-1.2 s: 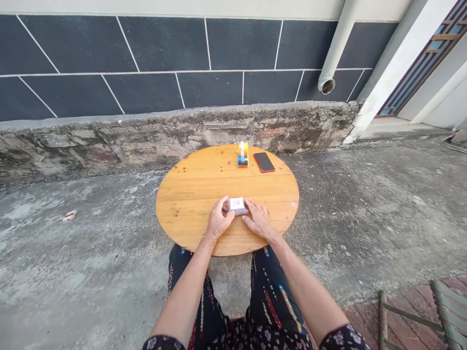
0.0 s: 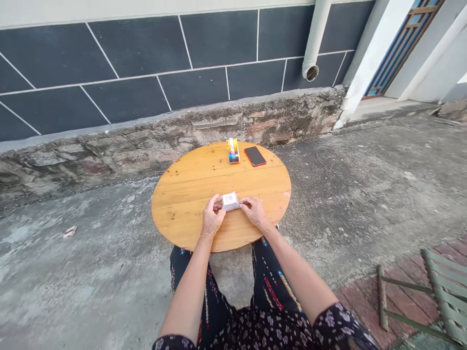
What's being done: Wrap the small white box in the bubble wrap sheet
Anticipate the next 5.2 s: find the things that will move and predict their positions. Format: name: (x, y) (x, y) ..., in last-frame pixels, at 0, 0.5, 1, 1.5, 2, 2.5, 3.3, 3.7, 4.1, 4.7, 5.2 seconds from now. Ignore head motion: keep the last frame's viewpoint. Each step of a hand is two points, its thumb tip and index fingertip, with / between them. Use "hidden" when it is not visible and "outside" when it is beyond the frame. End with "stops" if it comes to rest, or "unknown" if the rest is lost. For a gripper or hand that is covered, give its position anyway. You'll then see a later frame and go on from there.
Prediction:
left hand: (222, 210)/(219, 195) (219, 211)/(218, 197) (219, 212)/(223, 204) (219, 210)/(225, 207) (223, 209)/(225, 212) (217, 210)/(222, 203) (215, 213)/(221, 208) (220, 209)/(223, 207) (220, 209)/(223, 206) (220, 210)/(221, 203) (222, 208)/(225, 207)

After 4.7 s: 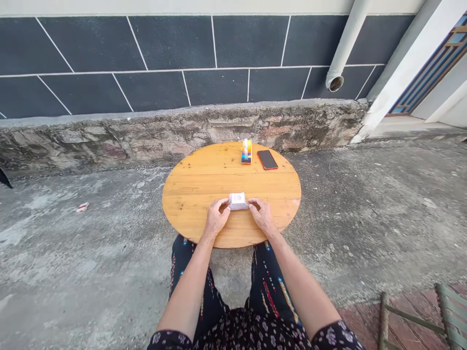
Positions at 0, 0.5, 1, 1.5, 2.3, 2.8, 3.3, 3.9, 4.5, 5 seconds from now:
left hand: (228, 207)/(230, 201) (230, 206)/(233, 205) (222, 196)/(224, 190) (225, 192)/(231, 189) (222, 190)/(226, 185) (231, 206)/(233, 194) (231, 207)/(228, 192) (229, 208)/(231, 200) (228, 209)/(230, 198) (228, 209)/(232, 202)
right hand: (250, 205)/(246, 202) (247, 203)/(244, 204) (249, 192)/(249, 185) (244, 190)/(240, 184) (248, 187)/(243, 182) (248, 204)/(243, 194) (250, 203)/(247, 195) (248, 207)/(244, 206) (254, 207)/(251, 202) (249, 203)/(245, 199)

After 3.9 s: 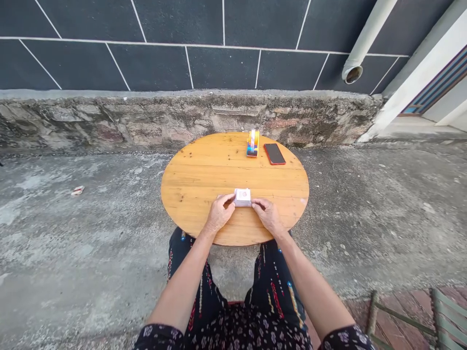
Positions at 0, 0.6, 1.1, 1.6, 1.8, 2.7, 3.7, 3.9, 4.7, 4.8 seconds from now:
left hand: (233, 204)/(236, 196) (231, 205)/(234, 194) (233, 205)/(236, 198) (223, 204)/(228, 197) (223, 203)/(229, 199) (235, 201)/(234, 190) stops
right hand: (253, 204)/(249, 203) (260, 205)/(257, 200) (254, 200)/(251, 196) (261, 201)/(256, 199) (262, 201)/(256, 200) (259, 202)/(257, 194) (246, 190)/(244, 191) (246, 193)/(244, 191) (245, 187)/(244, 189) (246, 188)/(244, 190)

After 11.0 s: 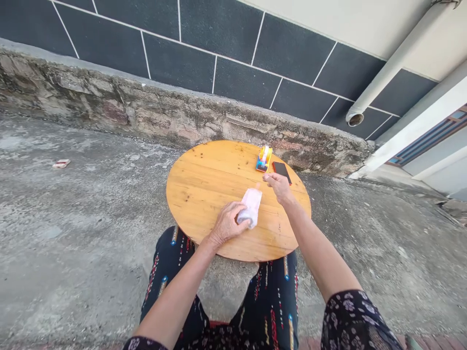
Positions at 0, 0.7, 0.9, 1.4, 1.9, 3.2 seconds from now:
left hand: (248, 220)/(249, 208) (250, 215)/(246, 206) (245, 212)/(245, 208) (234, 208)/(231, 201) (234, 196)/(231, 200) (237, 185)/(234, 189)
right hand: (265, 176)/(264, 179) (255, 214)/(258, 207) (261, 218)/(260, 205) (273, 217)/(272, 212) (268, 203)/(266, 207) (273, 192)/(270, 196)

